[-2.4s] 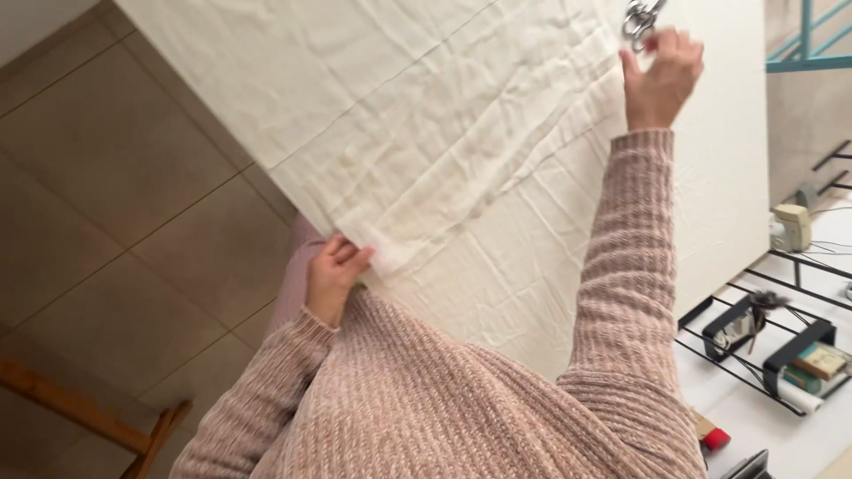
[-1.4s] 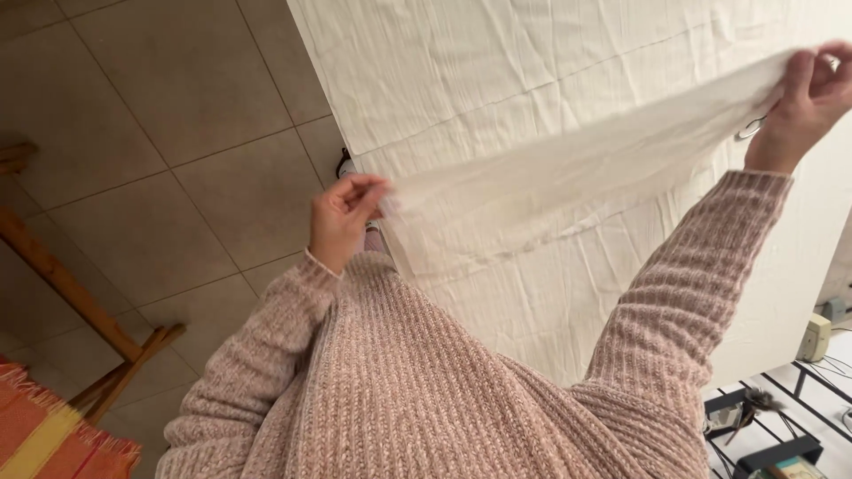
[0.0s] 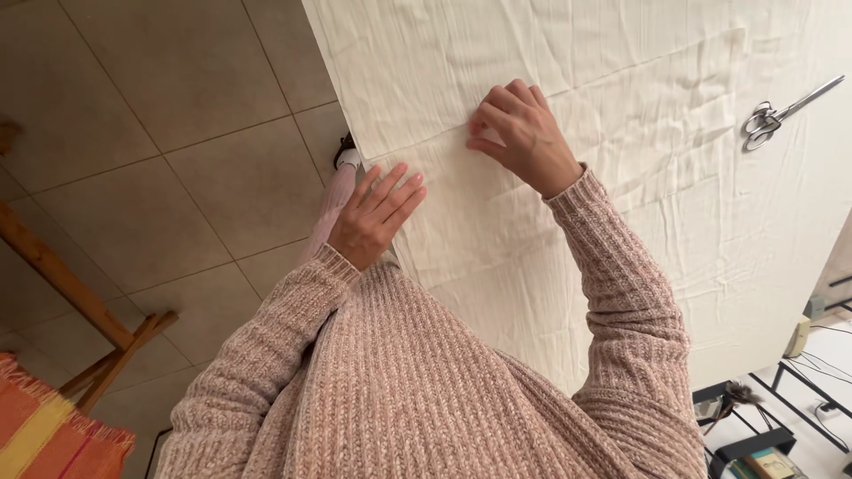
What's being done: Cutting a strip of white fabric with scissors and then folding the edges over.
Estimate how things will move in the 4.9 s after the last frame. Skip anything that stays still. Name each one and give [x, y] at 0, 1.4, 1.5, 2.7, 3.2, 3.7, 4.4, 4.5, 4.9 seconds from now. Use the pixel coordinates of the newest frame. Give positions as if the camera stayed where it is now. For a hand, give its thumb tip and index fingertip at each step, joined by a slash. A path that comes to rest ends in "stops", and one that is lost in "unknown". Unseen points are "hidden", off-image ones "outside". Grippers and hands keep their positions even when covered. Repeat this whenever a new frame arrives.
white fabric strip: [566, 166] [571, 150] [573, 151] [569, 177] [576, 165] [581, 167] [604, 164] stops
left hand: [404, 208]/[425, 188] [404, 206]/[417, 192] [404, 206]/[417, 192] [449, 208]/[465, 170] [508, 185]/[518, 135] [502, 186]/[518, 137] [583, 161]/[603, 104] stops
right hand: [467, 141]/[480, 130] [465, 130]/[476, 130] [467, 120]/[478, 123] [527, 109]/[539, 104] [562, 115]/[576, 91] [615, 79]/[629, 74] [676, 84]/[683, 66] [702, 69]/[704, 60] [720, 55]/[731, 53]

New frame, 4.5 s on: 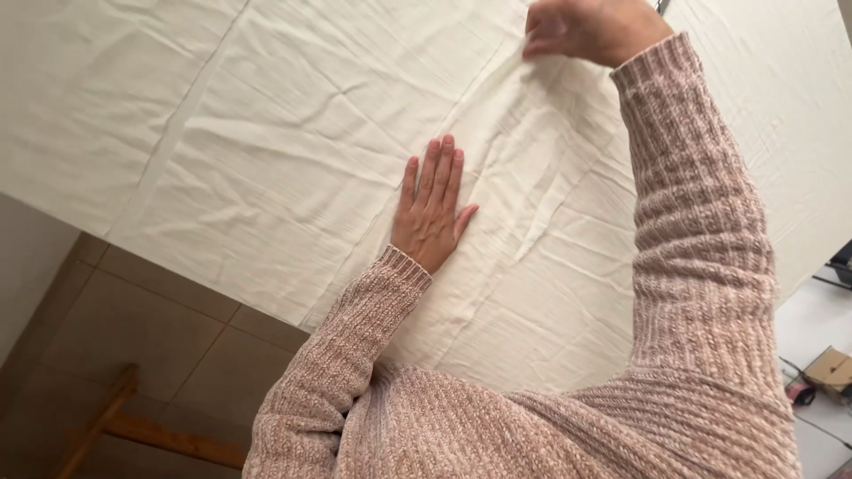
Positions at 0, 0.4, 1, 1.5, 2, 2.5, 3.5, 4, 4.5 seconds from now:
white fabric strip: [495, 193] [495, 190] [499, 194] [488, 190] [491, 198] [485, 223] [496, 198] [498, 228] [474, 225]
left hand: [479, 201]/[457, 149] [477, 202]/[456, 150] [494, 179]/[485, 119] [533, 57]/[543, 2] [531, 55]/[545, 1] [525, 47]/[543, 5] [474, 107]/[506, 71] [457, 110]/[478, 63] [432, 206]/[446, 170]
right hand: [529, 50]/[526, 39] [541, 20]/[550, 10] [535, 12]/[547, 10] [583, 76]/[609, 66] [621, 106]/[636, 96] [514, 55]/[563, 9] [451, 103]/[514, 78] [561, 237]/[600, 219] [442, 208]/[485, 180]

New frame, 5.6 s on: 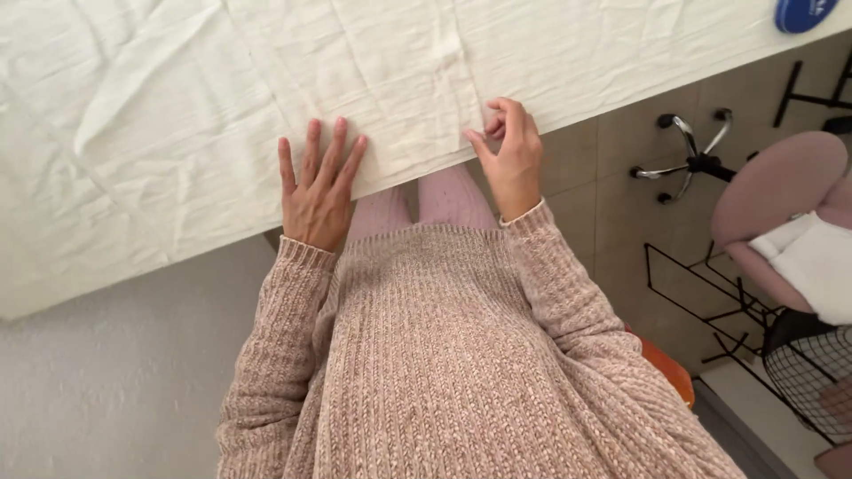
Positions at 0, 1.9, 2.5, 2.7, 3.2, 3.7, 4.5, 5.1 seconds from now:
silver scissors: hidden hidden outside [504, 16] [513, 200] [497, 188] [494, 179] [490, 158]
left hand: [347, 168]/[365, 133] outside [426, 148]/[392, 105] [403, 163]/[367, 122] [478, 168]/[466, 124] [473, 171]/[462, 133] [469, 173]/[471, 140] [467, 174]/[471, 141]

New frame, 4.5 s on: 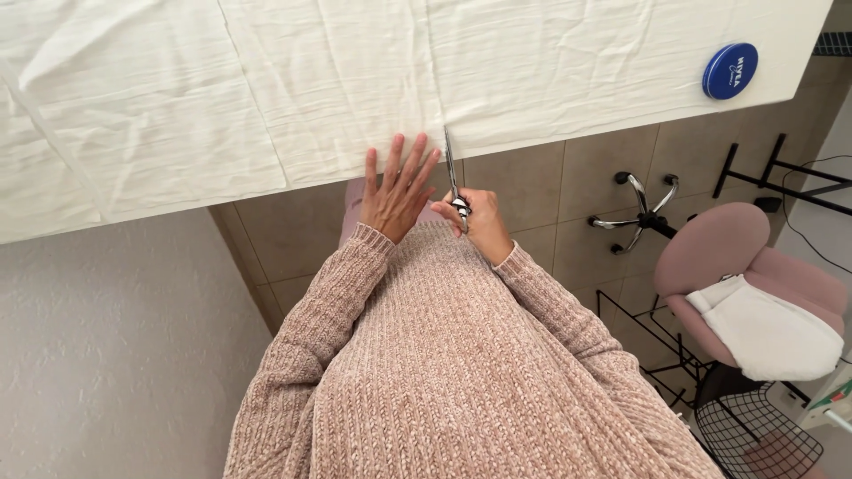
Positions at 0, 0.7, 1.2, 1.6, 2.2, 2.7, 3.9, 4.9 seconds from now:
silver scissors: [455, 189] [453, 167] [450, 150] [449, 135] [443, 110] [444, 96] [439, 74] [439, 43]
left hand: [432, 181]/[438, 148] [431, 182]/[437, 149] [431, 180]/[437, 148] [430, 183]/[434, 151] [430, 182]/[436, 151] [428, 179]/[437, 149] [401, 118]/[420, 92] [401, 112]/[417, 95]
right hand: [434, 204]/[444, 213] [429, 185]/[438, 197] [427, 169]/[438, 184] [425, 154]/[439, 169] [418, 133]/[434, 150] [417, 115]/[433, 134] [418, 94]/[427, 109] [412, 62]/[422, 81]

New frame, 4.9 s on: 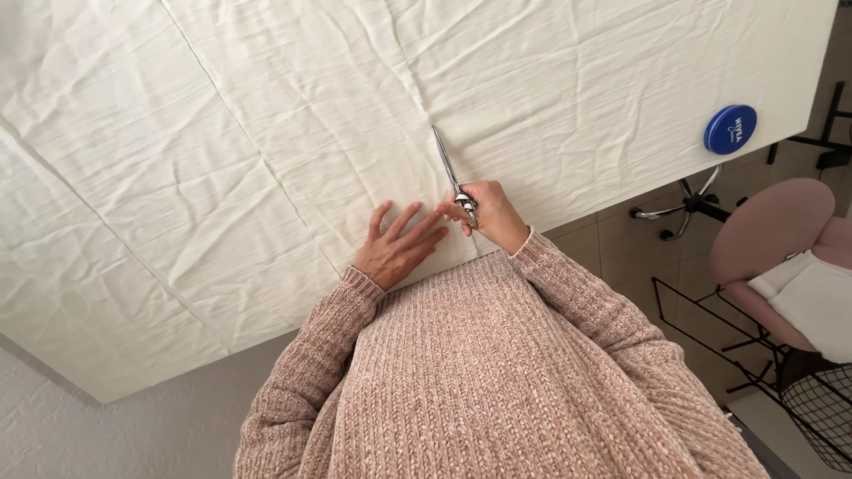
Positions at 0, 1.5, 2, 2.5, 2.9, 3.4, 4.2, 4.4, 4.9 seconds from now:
silver scissors: [455, 185] [435, 132] [429, 118] [423, 99] [417, 83] [407, 60] [395, 34] [392, 26] outside
left hand: [434, 240]/[445, 226] [433, 241]/[444, 225] [431, 239]/[443, 225] [431, 239]/[441, 225] [429, 239]/[439, 226] [429, 240]/[440, 226] [428, 240]/[441, 224] [428, 241]/[441, 224] [420, 252]/[443, 226]
right hand: [437, 207]/[447, 214] [416, 158]/[429, 166] [408, 143]/[422, 152] [399, 123]/[416, 136] [391, 107]/[410, 123] [378, 87]/[400, 105] [364, 56]/[390, 79] [358, 48]/[386, 74] [346, 27]/[382, 48]

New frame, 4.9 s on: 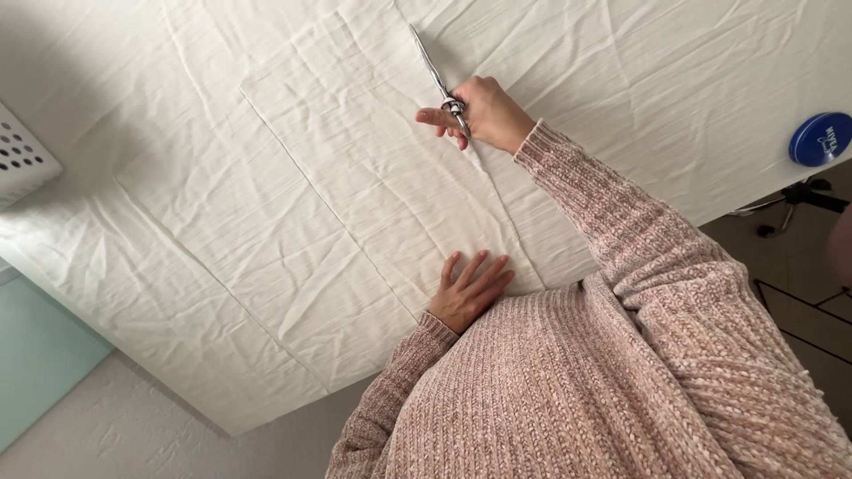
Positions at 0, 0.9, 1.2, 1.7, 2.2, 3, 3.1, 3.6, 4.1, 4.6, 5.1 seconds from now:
white fabric strip: [393, 166] [393, 166] [393, 166] [393, 166] [393, 166] [406, 183] [408, 184] [493, 315] outside [674, 225] [589, 139]
silver scissors: [445, 94] [430, 68] [425, 56] [420, 46] outside hidden hidden hidden hidden hidden hidden
left hand: [494, 295]/[515, 272] [490, 293]/[512, 271] [487, 294]/[513, 273] [491, 294]/[513, 273] [502, 288]/[512, 271] [504, 289]/[512, 275] [502, 295]/[513, 273] [481, 309]/[461, 301] [613, 337]/[606, 307] [568, 315]/[548, 290] [607, 245]/[597, 240]
right hand: [419, 126]/[449, 132] [402, 94]/[432, 104] [398, 88]/[428, 97] [390, 75]/[422, 85] [453, 30]/[470, 18] [344, 49]/[337, 14] [338, 45]/[337, 27] [563, 411]/[556, 412] outside outside outside

